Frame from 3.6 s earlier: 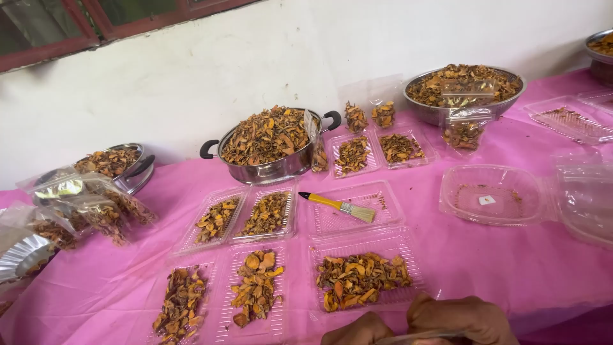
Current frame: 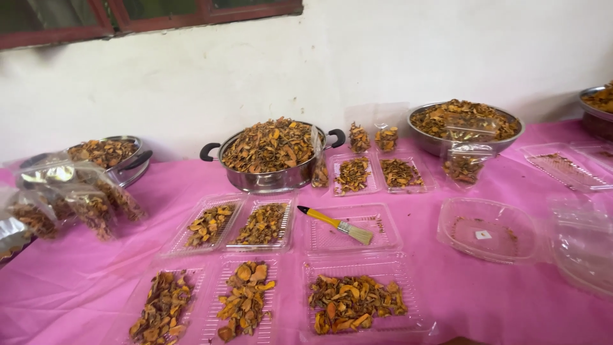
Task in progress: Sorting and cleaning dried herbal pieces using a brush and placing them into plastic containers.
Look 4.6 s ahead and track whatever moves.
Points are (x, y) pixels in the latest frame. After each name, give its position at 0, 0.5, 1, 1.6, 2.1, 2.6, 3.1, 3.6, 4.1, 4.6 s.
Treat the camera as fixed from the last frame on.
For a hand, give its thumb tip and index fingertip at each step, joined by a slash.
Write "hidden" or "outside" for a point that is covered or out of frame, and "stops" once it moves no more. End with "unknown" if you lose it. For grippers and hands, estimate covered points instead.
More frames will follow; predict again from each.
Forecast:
small zip bag of dried herbs: hidden hidden (367, 245) (322, 184) (314, 192) (301, 186) stops
yellow-handled brush: (335, 223) (335, 223) (335, 223) (335, 223) (335, 223) (335, 223) (335, 223) (335, 223) (328, 226) (329, 193)

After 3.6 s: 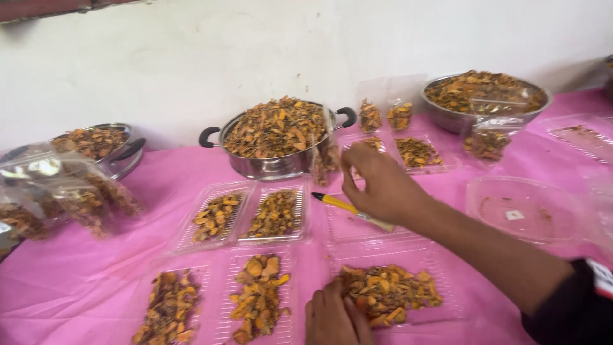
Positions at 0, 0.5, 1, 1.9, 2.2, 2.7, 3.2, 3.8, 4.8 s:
yellow-handled brush: (345, 206) (349, 209) (352, 174) (535, 204) (482, 232) (498, 267) (398, 314) (387, 293) (450, 236)
round clear clamshell container with white label: (522, 211) (522, 211) (522, 211) (522, 211) (506, 203) (494, 215) stops
left hand: (349, 297)/(344, 281) (333, 320)/(327, 290) unknown
right hand: (348, 180)/(347, 181) (371, 218)/(376, 215) (378, 186)/(377, 183) (527, 226)/(542, 225) (508, 250)/(490, 237) (497, 281)/(478, 250) (411, 320)/(403, 318) (386, 312)/(384, 311) (439, 243)/(418, 241)

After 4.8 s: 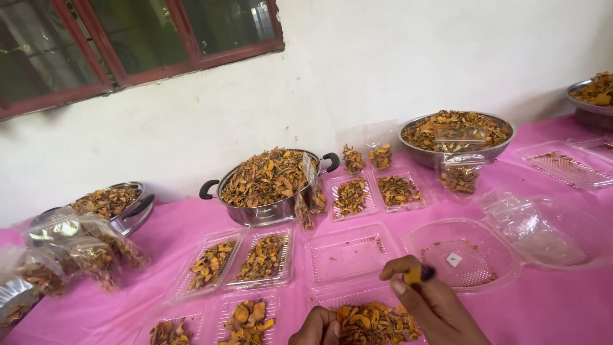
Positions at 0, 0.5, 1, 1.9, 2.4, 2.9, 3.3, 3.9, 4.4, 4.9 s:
yellow-handled brush: (416, 275) (422, 290) (424, 288) (429, 305) (442, 315) (375, 317) (391, 319) (408, 344) (426, 340) (400, 324)
flat orange dried herb slice: hidden (353, 312) (349, 309) (344, 315) (337, 316) (324, 319) (318, 323) (328, 321) (333, 319) (351, 310)
left hand: (335, 323)/(340, 326) (341, 326)/(345, 332) (344, 325)/(348, 335) (343, 327)/(351, 336) (345, 323)/(351, 327) (349, 330)/outside (350, 330)/(350, 334) (355, 328)/(353, 339) (347, 328)/(345, 340) (347, 330)/(354, 334)
right hand: (396, 283)/(381, 282) (394, 292)/(399, 295) (404, 288)/(403, 292) (396, 298)/(390, 295) (410, 308)/(399, 303) (361, 334)/(355, 314) (370, 327)/(367, 328) outside/(390, 319) outside/(401, 326) (362, 324)/(356, 322)

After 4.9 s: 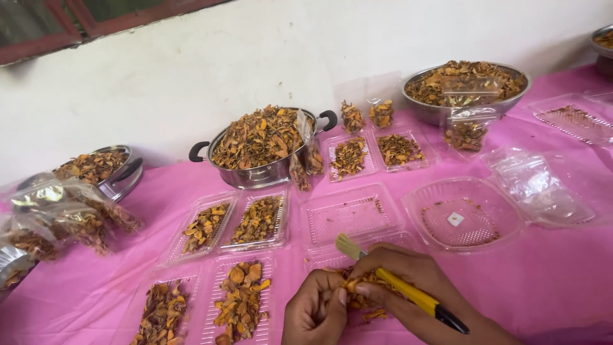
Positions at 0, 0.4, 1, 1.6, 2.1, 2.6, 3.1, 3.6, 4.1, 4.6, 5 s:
yellow-handled brush: (400, 285) (469, 214) (384, 283) (388, 284) (386, 282) (389, 299) (378, 311) (392, 306) (398, 300) (381, 313) (378, 314)
flat orange dried herb slice: (351, 286) (452, 223) (465, 198) stops
yellow-orange dried herb piece: hidden hidden hidden hidden (349, 291) (342, 293) (339, 292) (337, 290) (339, 290) (338, 293) (336, 296)
left hand: (343, 288)/(351, 293) (330, 295)/(331, 286) (335, 298)/(335, 295) (345, 299)/(341, 290) (343, 304)/(343, 299) (335, 291)/(326, 315) (330, 291)/(333, 306) (331, 288)/(324, 313) (331, 291)/(327, 312) (332, 293)/(327, 314) (333, 296)/(332, 312)
right hand: (360, 285)/(353, 282) (447, 213)/(434, 209) (361, 284)/(351, 287) (362, 293)/(345, 284) (355, 287)/(361, 292) (379, 290)/(361, 272) (366, 300)/(353, 299) (368, 294)/(366, 303) (396, 308)/(377, 296) (372, 307)/(373, 313) (370, 311)/(366, 310)

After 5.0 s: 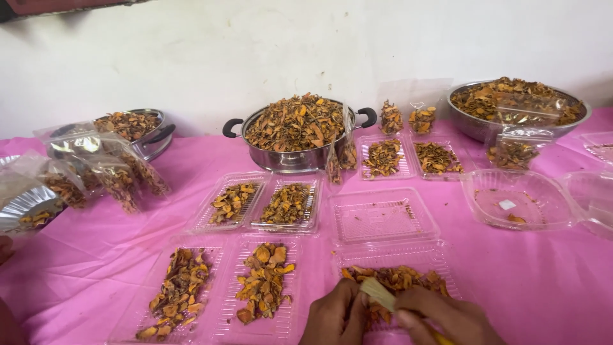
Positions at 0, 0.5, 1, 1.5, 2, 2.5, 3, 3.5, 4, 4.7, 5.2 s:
yellow-handled brush: (414, 319) (406, 304) (420, 291) (448, 324) (425, 331) (444, 303) (538, 198) (521, 238) (443, 292) (411, 304) (415, 307)
round clear clamshell container with white label: (516, 199) (516, 199) (516, 199) (516, 199) (516, 199) (516, 199) (516, 199) (502, 209) (497, 222) stops
yellow-orange dried herb piece: (371, 293) (370, 296) (374, 295) (370, 287) (371, 284) (375, 293) (489, 188) (488, 217) (487, 244) stops
left hand: (366, 293)/(362, 309) (362, 295)/(355, 315) (369, 307)/(368, 312) (367, 297)/(370, 303) (371, 298)/(376, 305) (369, 304)/(371, 307) (363, 298)/(367, 290) (360, 299)/(365, 296) (352, 317)/(366, 289) (376, 298)/(377, 305) (380, 308)/(382, 306)
right hand: (405, 315)/(401, 314) (383, 310)/(372, 291) (387, 288)/(374, 290) (429, 299)/(419, 290) (415, 317)/(407, 307) (416, 285)/(395, 273) (503, 199)/(495, 190) (500, 232)/(487, 230) (419, 295)/(402, 284) (386, 317)/(381, 297) (391, 319)/(379, 300)

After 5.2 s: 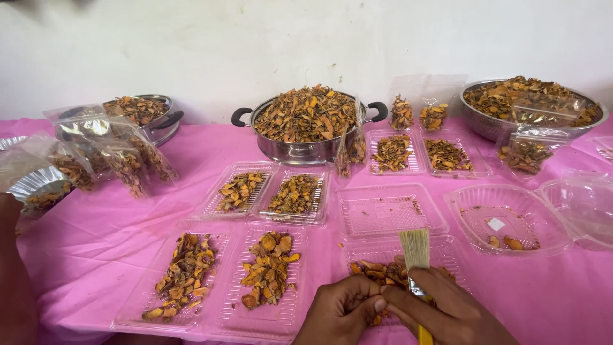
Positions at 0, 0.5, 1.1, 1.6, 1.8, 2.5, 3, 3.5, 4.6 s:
yellow-handled brush: (420, 300) (480, 305) (425, 318) (429, 324) (416, 324) (435, 290) (515, 228) (423, 287) (477, 309)
small yellow dried herb piece: (383, 290) (385, 280) (383, 282) (383, 284) (387, 284) (392, 278) (465, 218) hidden hidden
left hand: (385, 300)/(386, 298) (382, 291)/(378, 300) (384, 292)/(380, 301) (380, 292)/(375, 299) (379, 293)/(375, 298) (380, 297)/(374, 302) (368, 286)/(366, 274) (382, 303)/(381, 298) (370, 290)/(375, 295)
right hand: (396, 311)/(385, 291) (466, 293)/(453, 268) (430, 319)/(416, 300) (436, 322)/(419, 305) (429, 330)/(411, 324) (408, 287)/(390, 272) (487, 229)/(476, 215) (391, 290)/(389, 305) (449, 298)/(429, 295)

